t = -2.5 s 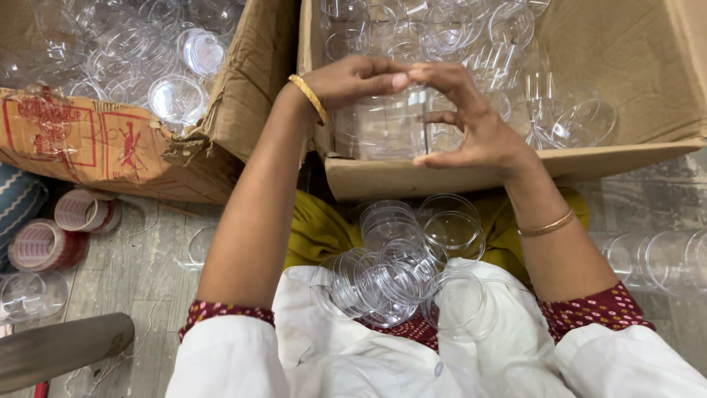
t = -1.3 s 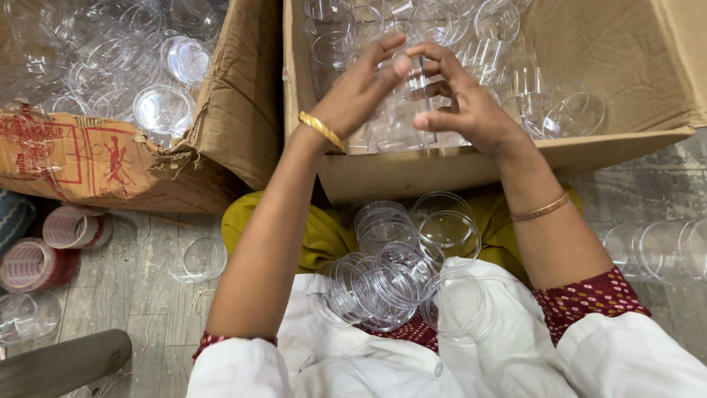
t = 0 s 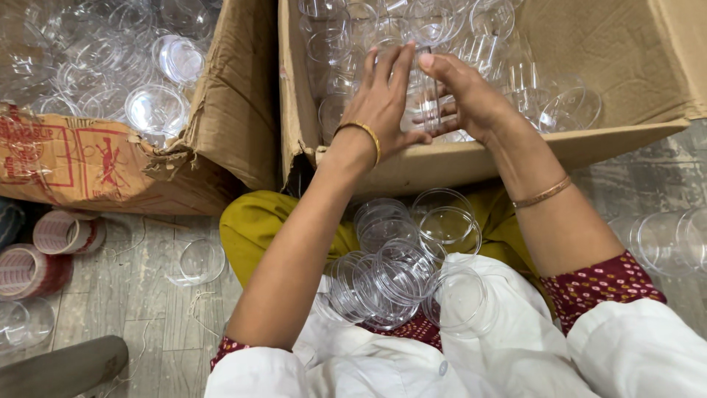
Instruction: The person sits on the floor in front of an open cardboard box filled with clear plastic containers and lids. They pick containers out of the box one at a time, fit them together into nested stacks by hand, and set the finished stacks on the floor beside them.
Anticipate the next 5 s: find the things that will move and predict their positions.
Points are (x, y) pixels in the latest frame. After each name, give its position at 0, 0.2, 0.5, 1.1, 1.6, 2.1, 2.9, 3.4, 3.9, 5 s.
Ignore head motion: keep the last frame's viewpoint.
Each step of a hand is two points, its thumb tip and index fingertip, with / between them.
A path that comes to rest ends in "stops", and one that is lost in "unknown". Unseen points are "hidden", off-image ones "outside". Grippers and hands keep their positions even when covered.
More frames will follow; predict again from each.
clear plastic container with lid: (407, 99) (407, 97) (407, 98) (399, 79) (388, 78) (478, 92) outside outside outside hidden
stack of clear plastic containers: (661, 241) (661, 241) (661, 241) (661, 241) (661, 241) (661, 241) (661, 241) (661, 241) (645, 244) outside
left hand: (424, 139)/(408, 42) (420, 132)/(406, 46) (420, 135)/(406, 47) (428, 91)/(384, 15) (373, 48)/(360, 49) (363, 61)/(369, 41) (393, 120)/(379, 102) (394, 122)/(382, 102) (392, 123)/(378, 103) (389, 142)/(379, 132)
right hand: (426, 61)/(417, 62) (426, 59)/(416, 59) (424, 63)/(417, 63) (424, 69)/(418, 29) (400, 124)/(415, 49) (470, 132)/(508, 74) (670, 263)/outside (689, 279)/outside (556, 240)/(616, 267) (650, 120)/(661, 111)

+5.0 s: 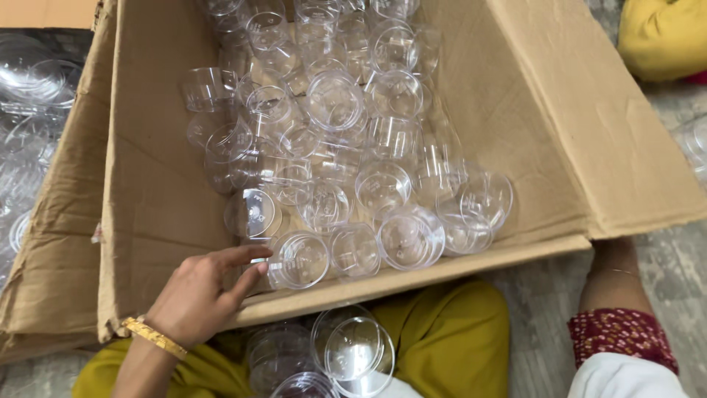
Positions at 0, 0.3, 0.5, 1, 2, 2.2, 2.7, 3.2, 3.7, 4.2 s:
clear plastic container: hidden hidden hidden hidden hidden hidden hidden (275, 225) (186, 121) (229, 144)
clear round plastic lid: (359, 356) (359, 356) (359, 356) (359, 356) (332, 348) (287, 236) (302, 246) (299, 231) (282, 69) (237, 133)
left hand: (268, 266)/(267, 247) (272, 265)/(271, 248) (276, 259)/(275, 244) (278, 251)/(280, 232) (278, 221)/(273, 208) (284, 224)/(273, 213) (272, 167)/(276, 125) (287, 208)/(293, 203) (234, 96)/(213, 67) (196, 102)/(250, 101)
right hand: (605, 171)/(618, 158) (594, 145)/(593, 130) (586, 168)/(579, 154) (536, 282)/(534, 278) (352, 305)/(336, 290) (329, 196)/(313, 181) (318, 249)/(303, 224) (322, 231)/(314, 205) (309, 85)/(316, 62) (278, 141)/(297, 112)

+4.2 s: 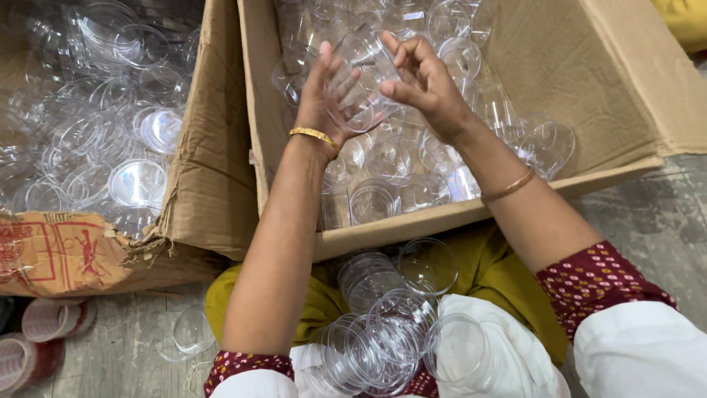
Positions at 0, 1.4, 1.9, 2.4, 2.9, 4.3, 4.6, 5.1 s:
clear plastic container: (356, 83) (358, 104) (425, 99) (599, 251) (601, 261) stops
clear round plastic lid: (373, 69) (385, 99) (461, 94) (606, 244) (609, 259) stops
clear plastic container: hidden hidden hidden hidden (364, 124) (359, 97) (361, 99) (361, 105)
clear round plastic lid: (428, 266) (428, 266) (428, 266) (428, 266) (425, 267) (390, 94) (390, 94) (389, 100)
left hand: (324, 48)/(341, 59) (346, 62)/(352, 64) (343, 65)/(359, 54) (346, 176)/(335, 164) (354, 113)/(342, 116) (353, 60)/(364, 67) (352, 61)/(363, 64) (357, 63)/(365, 72)
right hand: (389, 84)/(402, 61) (372, 140)/(374, 56) (422, 136)/(466, 38) (561, 245)/(623, 217) (439, 250)/(440, 238) (373, 134)/(389, 38) (374, 138)/(387, 44) (375, 145)/(384, 52)

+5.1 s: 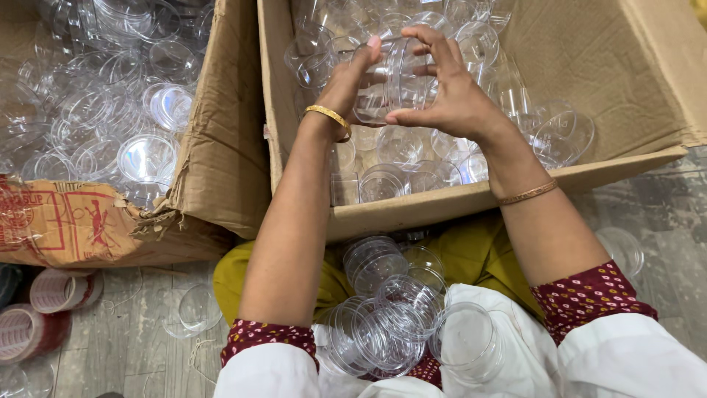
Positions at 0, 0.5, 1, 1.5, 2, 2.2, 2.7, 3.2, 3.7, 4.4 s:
clear plastic container: (378, 82) (395, 83) (668, 233) (611, 249) (614, 247) (612, 246) (643, 246) stops
clear round plastic lid: (407, 77) (421, 80) (690, 231) (627, 248) (629, 247) (625, 245) (654, 247) stops
clear plastic container: hidden hidden hidden (384, 108) (377, 9) (332, 14) (300, 34) (338, 46) (354, 53) (396, 75)
clear round plastic lid: hidden hidden hidden hidden hidden hidden hidden (390, 259) (436, 207) (450, 75)
left hand: (374, 40)/(379, 53) (368, 41)/(383, 56) (369, 151)/(394, 136) (387, 142)/(370, 131) (325, 7)/outside (273, 21)/outside (230, 27)/(272, 24) (282, 18)/(314, 9) (304, 14)/(340, 12) (394, 50)/(395, 50)
right hand: (388, 126)/(403, 30) (382, 119)/(405, 25) (636, 247)/outside (591, 266)/(643, 231) (592, 265)/(640, 228) (593, 264)/(640, 227) (532, 248)/(530, 231) (409, 273)/(399, 245) (485, 211)/(479, 200) (417, 127)/(477, 34)

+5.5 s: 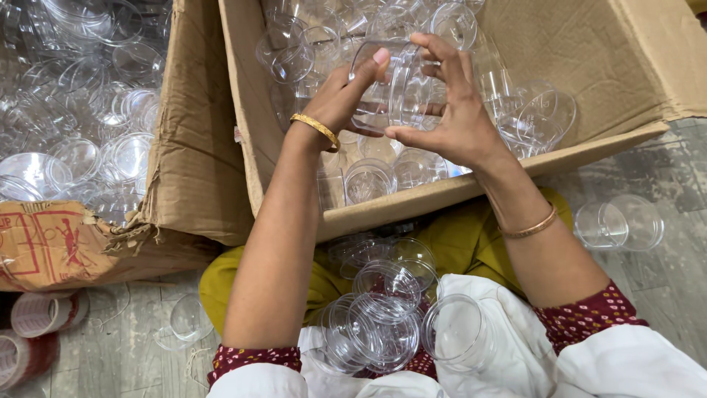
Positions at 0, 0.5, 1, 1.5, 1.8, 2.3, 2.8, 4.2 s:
clear plastic container: (381, 86) (433, 64) (661, 224) (647, 221) (665, 220) stops
clear round plastic lid: (411, 86) (470, 64) (680, 226) (662, 219) (685, 219) stops
clear plastic container: (370, 184) (370, 184) (359, 194) (342, 180) (348, 144) (362, 105) (380, 82) (365, 44)
clear round plastic lid: hidden hidden hidden hidden hidden (410, 258) (474, 190) (399, 39)
left hand: (382, 57)/(386, 73) (379, 37)/(391, 49) (343, 178)/(365, 165) (331, 145)/(329, 137) (322, 114)/(329, 110) (327, 81)/(338, 78) (348, 81)/(357, 60) (342, 19)/(349, 20)
right hand: (388, 140)/(415, 38) (432, 127)/(480, 28) (633, 247)/(694, 203) (616, 238)/(660, 207) (619, 217)/(646, 199) (400, 257)/(396, 239) (530, 176)/(512, 150) (385, 94)/outside

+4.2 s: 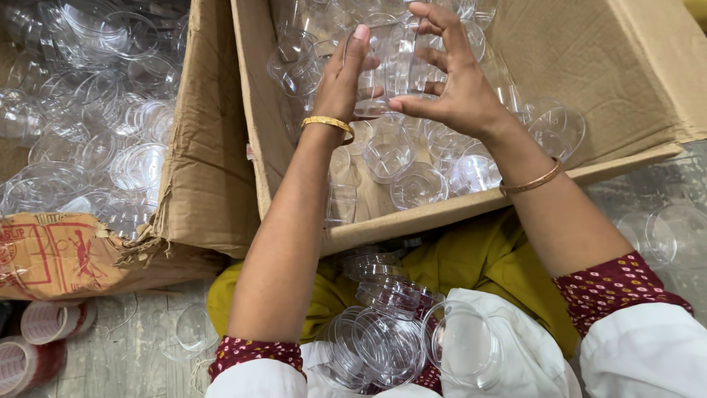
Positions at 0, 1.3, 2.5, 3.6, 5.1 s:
clear plastic container: (378, 69) (689, 105) (705, 233) outside outside
clear round plastic lid: (411, 64) outside outside outside hidden
clear plastic container: hidden (378, 150) (355, 54) (312, 50) (388, 105)
clear round plastic lid: hidden hidden hidden (432, 267) (420, 106)
left hand: (354, 40)/(360, 39) (383, 153)/(374, 129) (318, 36)/(322, 43) (245, 26)/(273, 14) (378, 57)/(395, 66)
right hand: (396, 113)/(421, 14) (668, 158)/outside (660, 243)/outside (447, 275)/(437, 249) (397, 145)/(428, 56)

